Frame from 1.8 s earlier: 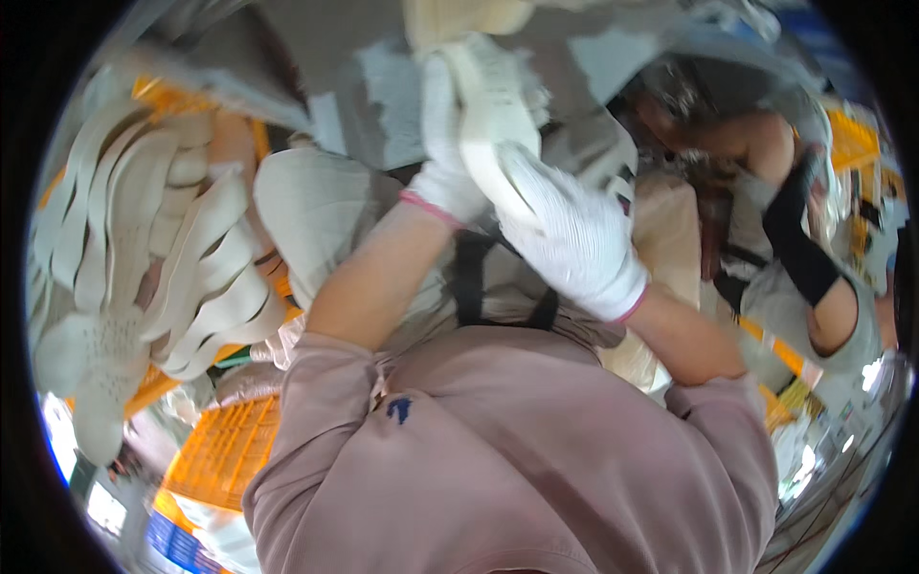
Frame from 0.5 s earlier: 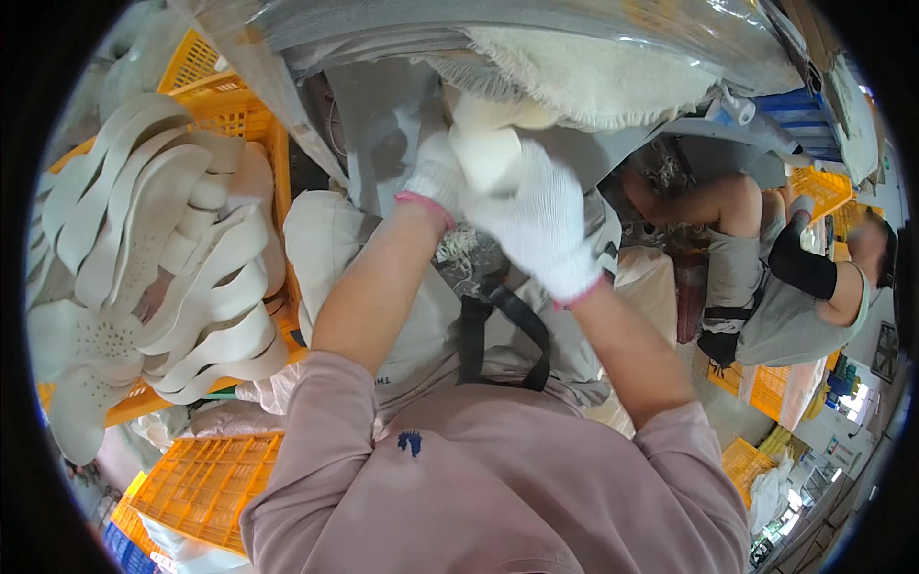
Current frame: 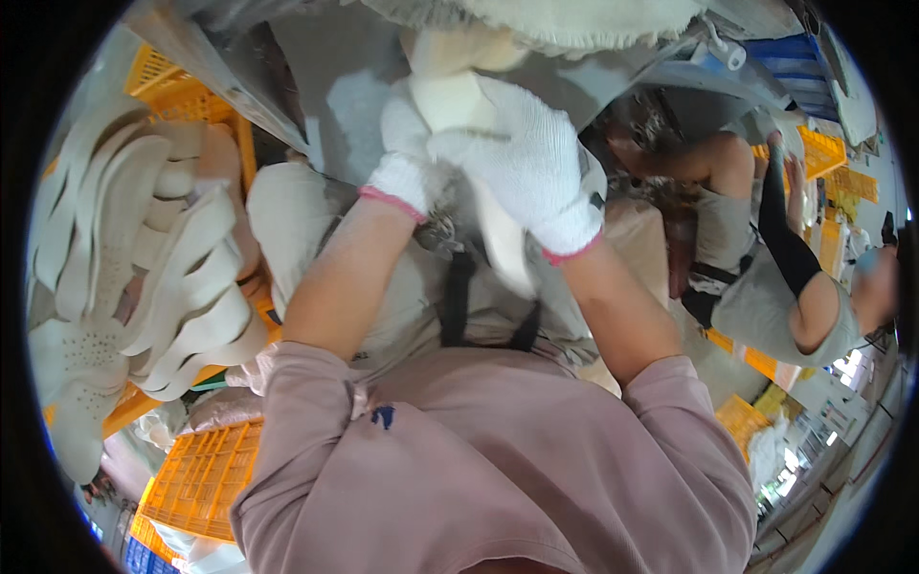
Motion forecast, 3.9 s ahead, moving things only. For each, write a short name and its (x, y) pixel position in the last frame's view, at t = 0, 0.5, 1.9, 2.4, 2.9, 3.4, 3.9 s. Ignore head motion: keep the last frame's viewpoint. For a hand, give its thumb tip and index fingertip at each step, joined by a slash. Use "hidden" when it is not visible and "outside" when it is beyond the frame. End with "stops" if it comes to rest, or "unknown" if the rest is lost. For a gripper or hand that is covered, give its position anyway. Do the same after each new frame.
white perforated shoe sole: (471, 151) (482, 122) hidden hidden hidden hidden hidden
white perforated shoe sole: hidden hidden (168, 313) (306, 352) (511, 271) (515, 241) (500, 220)
left hand: (418, 74)/(454, 65) (465, 109)/(457, 97) (174, 354)/(134, 295) (151, 260)/(126, 233) (208, 288)/(140, 268) (276, 277)/(236, 239) (481, 177)/(488, 163)
right hand: (432, 146)/(455, 93) (477, 175)/(478, 168) (213, 283)/(159, 271) (380, 367)/(319, 293) (580, 326)/(554, 258) (587, 290)/(560, 253) (602, 243)/(551, 222)

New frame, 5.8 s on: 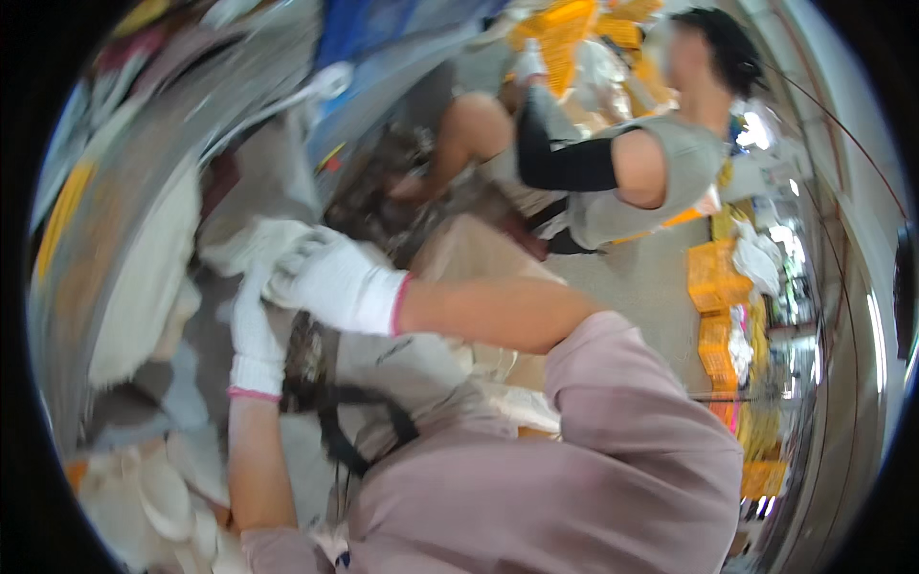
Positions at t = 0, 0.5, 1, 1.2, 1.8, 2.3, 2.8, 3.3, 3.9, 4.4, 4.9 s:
white perforated shoe sole: (258, 251) (242, 310) (257, 334) (258, 331) (224, 314) (263, 334) (311, 332) (459, 264) hidden hidden hidden
white perforated shoe sole: (156, 486) (156, 486) (156, 486) (156, 486) (156, 486) (156, 486) (156, 486) (165, 512) (179, 543) (151, 534) (339, 361)
white perforated shoe sole: hidden hidden hidden hidden hidden hidden hidden hidden (149, 571) (149, 571) (155, 551)
left hand: (233, 252)/(271, 231) (205, 290)/(211, 272) (166, 285)/(193, 258) (187, 289)/(221, 265) (186, 327)/(203, 283) (221, 288)/(232, 273) (220, 307)/(236, 276) (206, 484)/(170, 473) outside unknown
right hand: (308, 319)/(287, 303) (236, 342)/(226, 309) (260, 381)/(235, 362) (265, 406)/(247, 369) (217, 361)/(219, 312) (271, 403)/(246, 341) (343, 353)/(333, 320) (491, 307)/(497, 282) (212, 504)/(161, 517) (248, 547)/(222, 548) (378, 354)/(349, 323)

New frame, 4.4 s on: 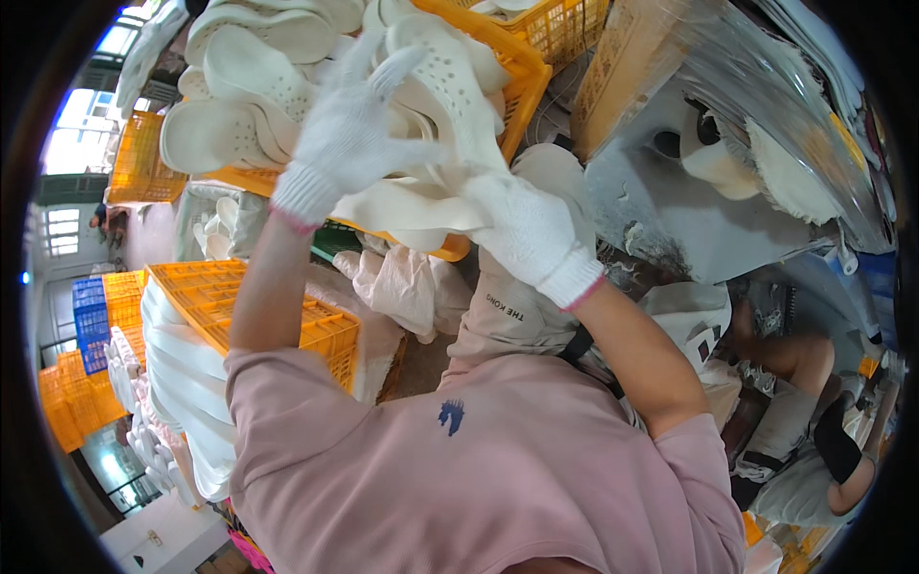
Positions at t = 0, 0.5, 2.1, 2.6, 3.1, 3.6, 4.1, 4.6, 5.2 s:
white perforated shoe sole: (457, 100) (667, 314) (730, 177) (704, 240) (680, 222) (679, 265) (685, 221) (686, 203) (684, 219)
white perforated shoe sole: (409, 208) (429, 100) hidden hidden (422, 97) stops
left hand: (409, 131)/(396, 68) (400, 115)/(378, 109) (722, 181)/(719, 189) (708, 220)/(712, 227) (686, 174)/(694, 183) (691, 176)/(705, 181) (675, 162)/(699, 173) (660, 162)/(685, 172) (657, 155)/(670, 163)
right hand: (483, 229)/(476, 196) (688, 350)/(699, 318) (753, 219)/(781, 225) (697, 289)/(709, 259) (679, 219)/(697, 203) (670, 252)/(696, 209) (658, 241)/(701, 219) (669, 206)/(687, 197) (671, 270)/(682, 254)

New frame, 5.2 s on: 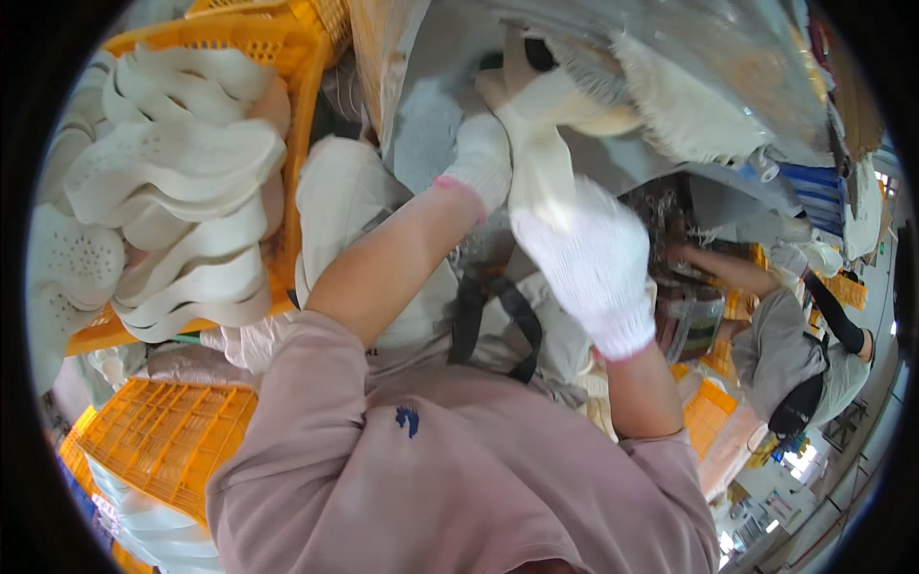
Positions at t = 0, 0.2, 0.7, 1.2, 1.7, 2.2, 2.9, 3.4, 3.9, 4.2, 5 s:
white perforated shoe sole: (537, 158) (568, 235) (561, 180) (614, 360) hidden hidden hidden hidden hidden hidden hidden
white perforated shoe sole: (172, 161) (172, 161) (172, 161) (262, 201) (351, 241) (423, 273) (621, 197) (537, 114) (473, 152) (559, 149) (524, 217)
white perforated shoe sole: hidden hidden hidden hidden hidden (161, 61) (187, 125) stops
left hand: (482, 91)/(504, 93) (512, 105)/(543, 111) (523, 107)/(540, 113) (259, 176)/(254, 125) (237, 115)/(235, 70) (154, 99)/(136, 93) (605, 123)/(612, 122) (573, 122)/(583, 131) (523, 115)/(516, 113) (567, 138)/(578, 144) (522, 102)/(545, 107)
right hand: (535, 240)/(544, 214) (592, 281)/(581, 259) (572, 234)/(579, 199) (595, 363)/(607, 351) (185, 302)/(188, 138) (525, 294)/(520, 252) (644, 241)/(682, 212) (600, 180)/(624, 150) (612, 132)/(621, 125) (580, 241)/(585, 205) (524, 184)/(527, 164)

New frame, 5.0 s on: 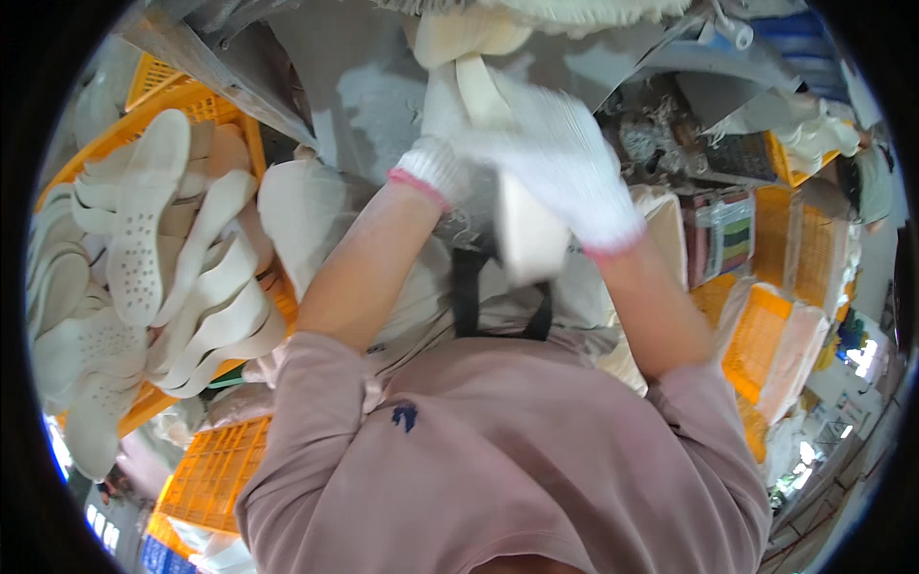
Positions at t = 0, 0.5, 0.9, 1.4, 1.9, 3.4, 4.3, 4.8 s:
white perforated shoe sole: (505, 165) (485, 135) (462, 93) (486, 136) (537, 172) (484, 114) (481, 133) (522, 167)
left hand: (450, 54)/(479, 49) (450, 40)/(494, 39) (441, 68)/(461, 66) (465, 65)/(488, 71) (442, 66)/(475, 62) (420, 44)/(437, 43) (393, 60)/(426, 48) (417, 74)/(458, 60)
right hand: (463, 135)/(464, 113) (455, 205)/(504, 117) (434, 129)/(477, 90) (460, 201)/(475, 136) (569, 211)/(555, 181) (514, 150)/(501, 136) (507, 131)/(496, 107) (538, 240)/(548, 187)

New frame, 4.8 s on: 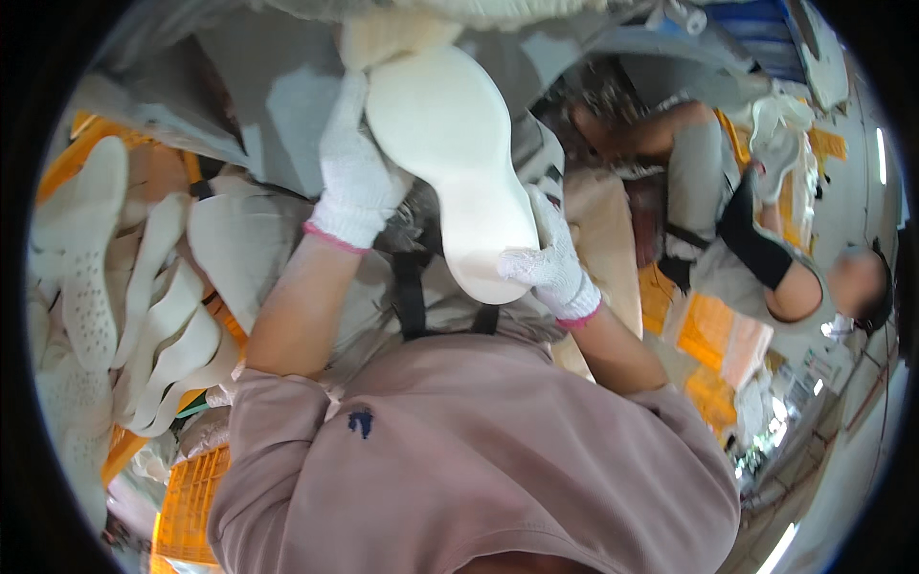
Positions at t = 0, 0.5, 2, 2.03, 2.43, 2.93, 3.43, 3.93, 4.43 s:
white perforated shoe sole: (90, 251) (79, 244) (554, 63) (548, 52) (498, 129) (416, 123) (404, 69) (435, 145) (398, 99)
left hand: (349, 76)/(391, 58) (110, 224)/(73, 206) (473, 22)/(490, 31) (478, 14)/(496, 26) (476, 75)/(468, 72) (360, 52)/(413, 49) (405, 61)/(412, 55) (384, 48)/(421, 46) (356, 60)/(405, 49)
right hand: (480, 240)/(488, 182) (589, 274)/(609, 243) (543, 73)/(598, 44) (550, 65)/(615, 42) (505, 28)/(524, 19) (433, 179)/(429, 117) (376, 99)/(398, 83) (405, 208)/(437, 130) (371, 133)/(411, 86)

